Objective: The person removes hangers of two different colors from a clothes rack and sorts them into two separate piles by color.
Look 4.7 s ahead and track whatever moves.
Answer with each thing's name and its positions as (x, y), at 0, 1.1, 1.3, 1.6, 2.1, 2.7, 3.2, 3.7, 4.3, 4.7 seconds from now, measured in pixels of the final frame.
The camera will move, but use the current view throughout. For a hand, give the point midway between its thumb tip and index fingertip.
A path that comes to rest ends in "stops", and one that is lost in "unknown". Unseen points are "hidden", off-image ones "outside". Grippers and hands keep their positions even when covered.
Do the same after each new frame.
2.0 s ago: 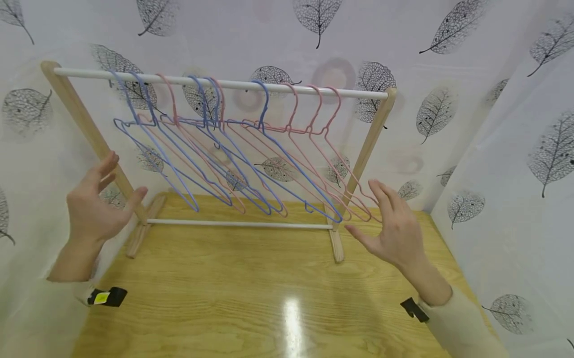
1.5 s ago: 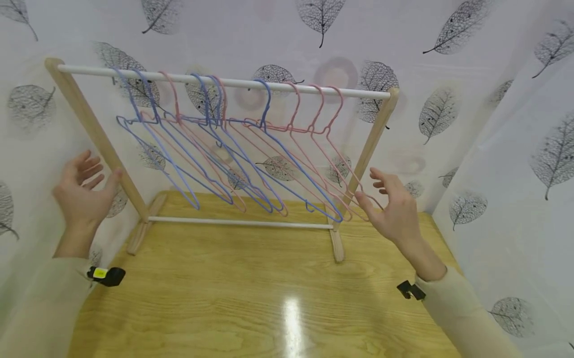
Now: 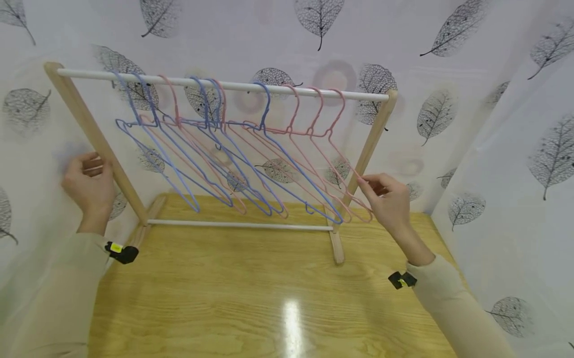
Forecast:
pink wire hanger: (335, 159) (362, 151) (370, 152) (382, 164) (396, 189) (392, 226) (378, 256) (362, 278) (346, 290) (343, 293)
right hand: (360, 181) (404, 179) (413, 183) (425, 195) (436, 222) (431, 251) (412, 273) (400, 288) (389, 294) (386, 297)

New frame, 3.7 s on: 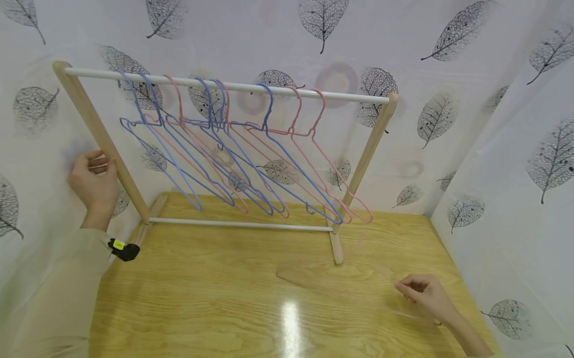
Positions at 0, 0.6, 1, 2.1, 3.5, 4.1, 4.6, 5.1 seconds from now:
pink wire hanger: (361, 277) (346, 290) (342, 292) (333, 292) stops
right hand: (399, 288) (388, 294) (385, 297) (390, 269) (357, 162) (332, 137) (310, 134) (310, 130)

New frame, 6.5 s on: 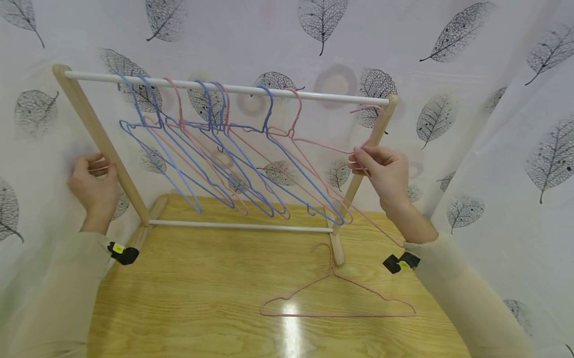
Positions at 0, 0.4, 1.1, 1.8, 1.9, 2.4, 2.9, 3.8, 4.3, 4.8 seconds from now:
pink wire hanger: (344, 173) (363, 193) (369, 234) (349, 268) (345, 273) (335, 289) (332, 294) stops
right hand: (355, 150) (373, 173) (374, 212) (352, 246) (349, 251) (336, 268) (333, 270) (342, 237) (347, 201) (333, 171)

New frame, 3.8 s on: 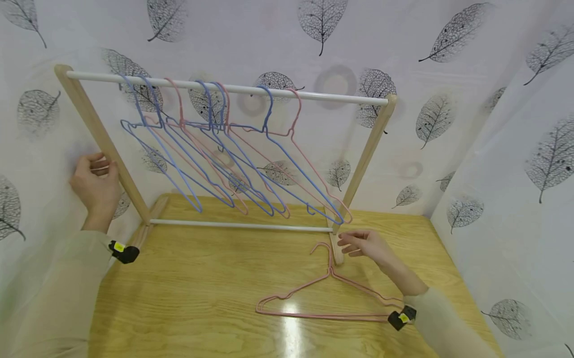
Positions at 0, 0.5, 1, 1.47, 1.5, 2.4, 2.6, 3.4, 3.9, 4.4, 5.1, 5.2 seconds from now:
pink wire hanger: (295, 161) (295, 161) (295, 161) (295, 161) (295, 161) (294, 160) (293, 159) (303, 154) (319, 161) (336, 184) (350, 213) (349, 218)
right hand: (341, 237) (347, 201) (332, 170) (311, 148) (310, 147) (287, 134) (287, 134) (306, 128) (325, 138) (343, 163) (358, 193) (357, 198)

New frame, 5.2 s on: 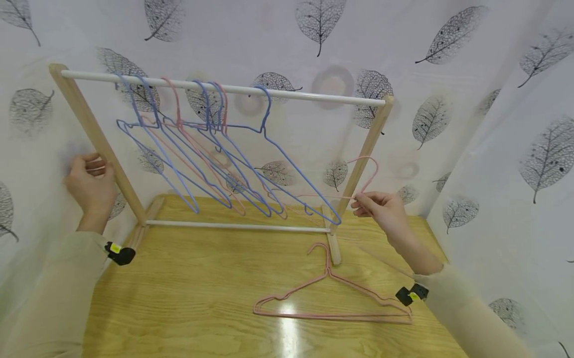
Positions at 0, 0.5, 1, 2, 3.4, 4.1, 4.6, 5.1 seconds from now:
pink wire hanger: (346, 218) (343, 244) (336, 272) (329, 292) stops
right hand: (355, 198) (350, 223) (340, 252) (331, 272) (335, 209) (315, 167) (294, 149) (271, 136)

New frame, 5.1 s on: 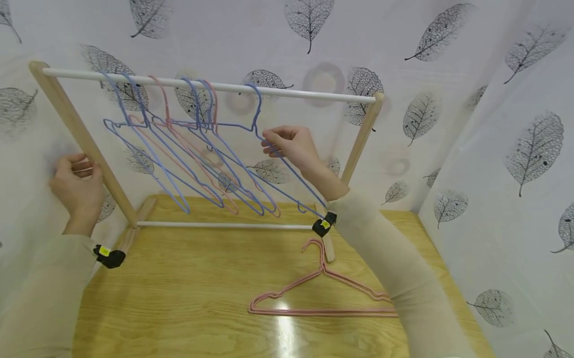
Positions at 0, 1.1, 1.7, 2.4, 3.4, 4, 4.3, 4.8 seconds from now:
blue wire hanger: (262, 157) (261, 153) (280, 154) (298, 173) (285, 233) (251, 254) (228, 264) (199, 278)
right hand: (262, 134) (261, 128) (288, 130) (307, 151) (294, 211) (259, 233) (235, 242) (206, 255)

